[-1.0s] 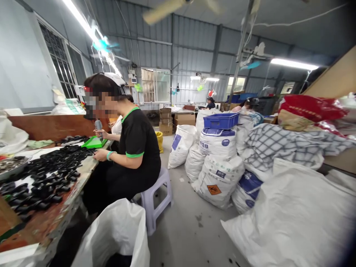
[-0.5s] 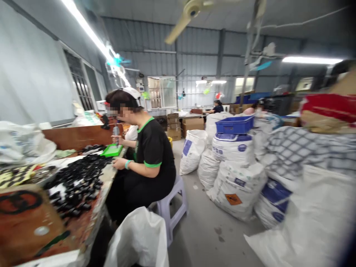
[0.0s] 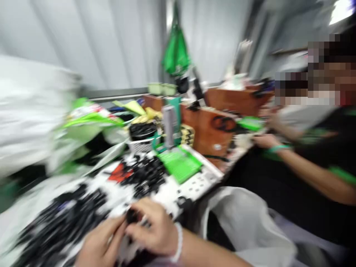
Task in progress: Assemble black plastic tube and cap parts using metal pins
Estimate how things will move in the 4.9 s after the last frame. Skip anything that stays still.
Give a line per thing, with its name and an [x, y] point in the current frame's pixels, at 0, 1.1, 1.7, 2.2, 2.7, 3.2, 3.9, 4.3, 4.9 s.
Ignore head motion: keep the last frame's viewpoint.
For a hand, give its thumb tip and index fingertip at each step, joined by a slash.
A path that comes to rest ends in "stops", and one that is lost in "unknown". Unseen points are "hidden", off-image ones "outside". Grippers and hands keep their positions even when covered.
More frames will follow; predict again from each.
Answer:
black plastic cap with metal pin: [132, 217] [125, 244] [122, 238] [128, 237] [128, 237] [129, 207] [114, 228] [116, 234] [114, 245]
short black plastic tube: hidden hidden hidden hidden hidden [102, 218] [101, 237] [102, 239] [104, 249]
left hand: [124, 225]/[129, 222] [124, 244]/[132, 242] [57, 225]/[63, 215] [98, 197]/[99, 194] [98, 199]/[103, 193] [101, 226]/[107, 211] [95, 233]/[108, 225] [97, 231]/[108, 231] [103, 233]/[109, 244]
right hand: [128, 223]/[129, 204] [131, 244]/[124, 242] [129, 232]/[128, 230] [134, 233]/[130, 231] [135, 233]/[130, 232] [134, 207]/[129, 205] [122, 222]/[115, 224] [125, 224]/[117, 226] [126, 244]/[106, 237]

